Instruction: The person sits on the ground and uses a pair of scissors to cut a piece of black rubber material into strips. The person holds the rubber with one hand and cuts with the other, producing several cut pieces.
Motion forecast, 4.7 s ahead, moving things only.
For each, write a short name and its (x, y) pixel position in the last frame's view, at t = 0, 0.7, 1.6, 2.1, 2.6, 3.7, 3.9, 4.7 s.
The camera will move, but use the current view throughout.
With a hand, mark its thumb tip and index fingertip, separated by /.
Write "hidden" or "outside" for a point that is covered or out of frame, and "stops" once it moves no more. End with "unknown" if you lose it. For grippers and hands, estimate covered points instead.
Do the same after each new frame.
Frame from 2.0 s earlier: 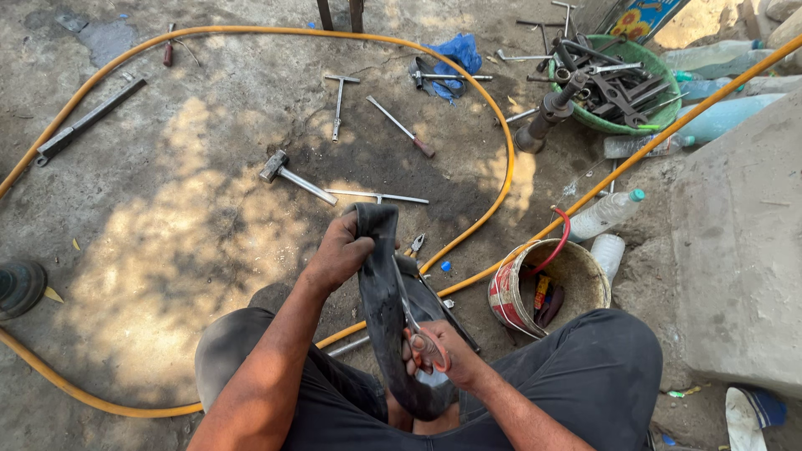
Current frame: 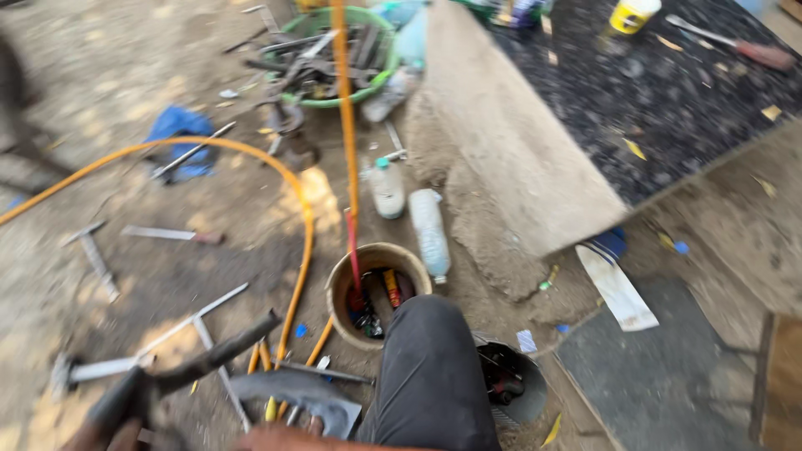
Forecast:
black rubber inner tube: (144, 388) outside outside outside outside outside outside outside
left hand: (140, 391)/(141, 361) (133, 429)/(113, 387) outside outside outside outside outside outside

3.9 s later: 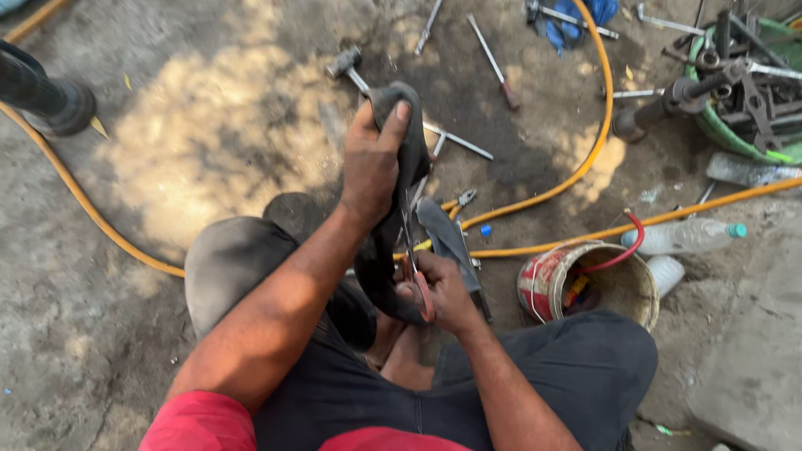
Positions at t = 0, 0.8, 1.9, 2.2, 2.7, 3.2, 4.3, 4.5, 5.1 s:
orange-handled scissors: (412, 263) (423, 254) (434, 245) (436, 242) (448, 240) (447, 243) (382, 271) (417, 270) (435, 247)
black rubber inner tube: (391, 213) (393, 203) (422, 206) (427, 206) (444, 198) (448, 192) (414, 215) (374, 196) (423, 181)
left hand: (403, 104)/(409, 99) (396, 96)/(404, 89) (432, 125)/(424, 103) (442, 139)/(435, 121) (456, 157)/(449, 140) (444, 156)/(450, 158) (431, 221)/(415, 218) (456, 133)/(457, 135) (435, 110)/(445, 106)
right hand: (398, 287)/(407, 276) (413, 290)/(405, 277) (426, 274)/(408, 269) (427, 272)/(410, 269) (445, 264)/(420, 269) (443, 264)/(424, 273) (375, 290)/(399, 285) (395, 277)/(409, 273) (422, 277)/(417, 263)

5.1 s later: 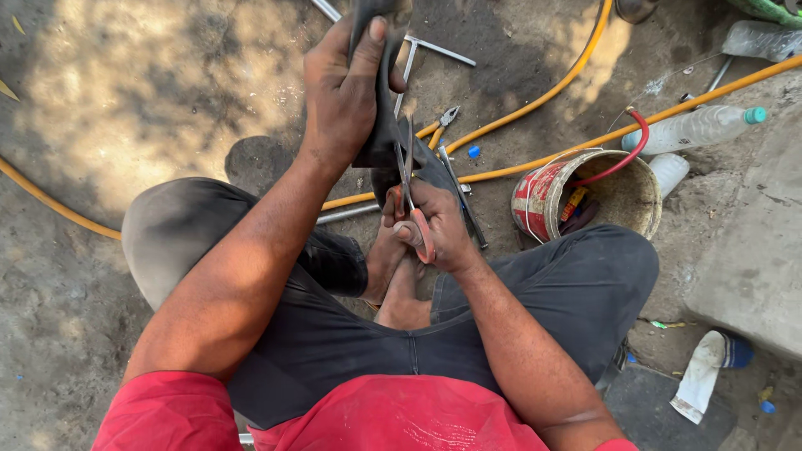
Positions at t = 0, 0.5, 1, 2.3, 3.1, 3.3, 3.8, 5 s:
orange-handled scissors: (407, 198) (396, 186) (401, 179) (402, 181) (408, 184) (417, 182) (420, 182) (394, 193)
black rubber inner tube: (380, 125) (378, 126) (389, 134) (353, 81) (394, 150) (403, 143) (393, 146) (362, 107)
left hand: (377, 33)/(391, 25) (382, 27)/(390, 50) (386, 48)/(395, 71) (350, 18)/(379, 10) (387, 50)/(407, 72) (400, 58)/(418, 81) (404, 52)/(407, 82) outside
right hand: (395, 236)/(391, 217) (380, 213)/(383, 214) (387, 200)/(388, 207) (389, 205)/(402, 210) (395, 204)/(394, 205) (408, 196)/(400, 204) (409, 204)/(405, 209) (378, 224)/(387, 214)

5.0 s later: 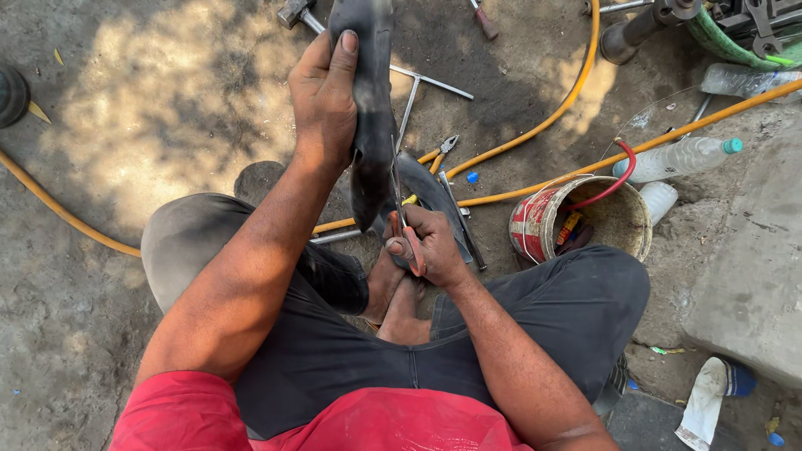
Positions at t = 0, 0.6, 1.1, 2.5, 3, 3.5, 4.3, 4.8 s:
orange-handled scissors: (401, 218) (406, 209) (414, 202) (433, 192) (383, 236) (397, 227) (422, 209) (415, 198)
black rubber inner tube: (373, 138) (386, 136) (401, 133) (422, 133) (403, 181) (389, 124) (398, 120) (400, 125)
left hand: (351, 40)/(372, 40) (390, 64)/(381, 24) (413, 88)/(394, 41) (423, 110)/(425, 80) (387, 205)/(402, 138) (398, 89)/(400, 74) (384, 64)/(391, 43) (390, 68)/(399, 46)
right hand: (385, 247)/(394, 238) (410, 239)/(393, 240) (416, 235)/(397, 238) (422, 220)/(416, 227) (383, 266)/(409, 257) (389, 228)/(405, 224) (416, 249)/(400, 228) (417, 239)/(394, 232)

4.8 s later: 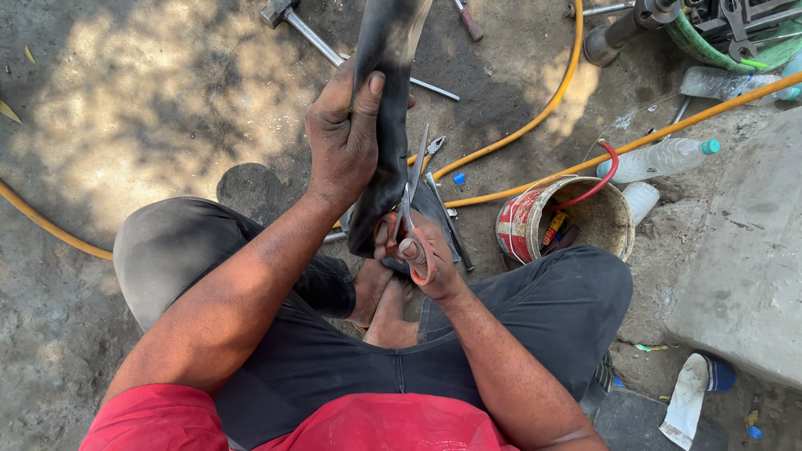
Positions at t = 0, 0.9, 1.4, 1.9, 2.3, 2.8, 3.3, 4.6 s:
orange-handled scissors: (405, 208) (428, 205) (403, 228) (405, 217) (415, 206) (432, 196) (461, 178) (531, 185)
black rubber inner tube: (388, 138) (427, 130) (373, 152) (390, 152) (403, 170) (420, 177) (425, 199) (363, 232)
left hand: (378, 82)/(386, 60) (421, 125)/(425, 102) (381, 82)/(378, 71) (387, 79)/(374, 68) (410, 116)/(400, 119) (437, 133)/(429, 130) (453, 150)/(450, 146) (366, 292)/(389, 275)
right hand: (408, 249)/(384, 242) (428, 228)/(405, 232) (382, 255)/(400, 245) (385, 243)/(389, 229) (407, 227)/(392, 223) (429, 210)/(414, 215) (463, 202)/(435, 213) (471, 209)/(497, 172)

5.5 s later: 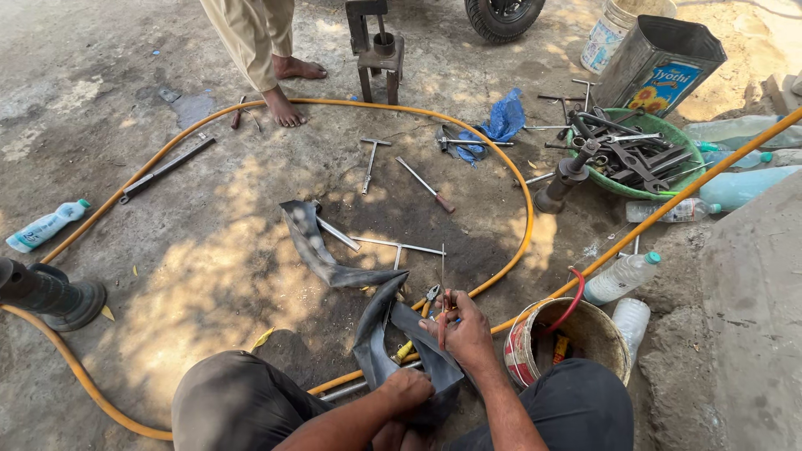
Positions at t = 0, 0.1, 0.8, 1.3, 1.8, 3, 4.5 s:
orange-handled scissors: (444, 301) (441, 301) (411, 322) (494, 292) (464, 298) (432, 305) (400, 324)
black rubber inner tube: (372, 332) (370, 335) (365, 315) (444, 322) (405, 313) (357, 248) (384, 263)
left hand: (423, 400)/(424, 397) (421, 397)/(424, 392) (334, 248)/(340, 245) (425, 324)/(428, 326) (396, 286)/(405, 297) (346, 262)/(349, 247) (379, 278)/(373, 267)
right hand: (420, 326)/(439, 302) (419, 327)/(436, 305) (396, 354)/(391, 339) (472, 300)/(463, 289) (432, 308)/(439, 300) (422, 321)/(416, 332) (382, 342)/(395, 345)

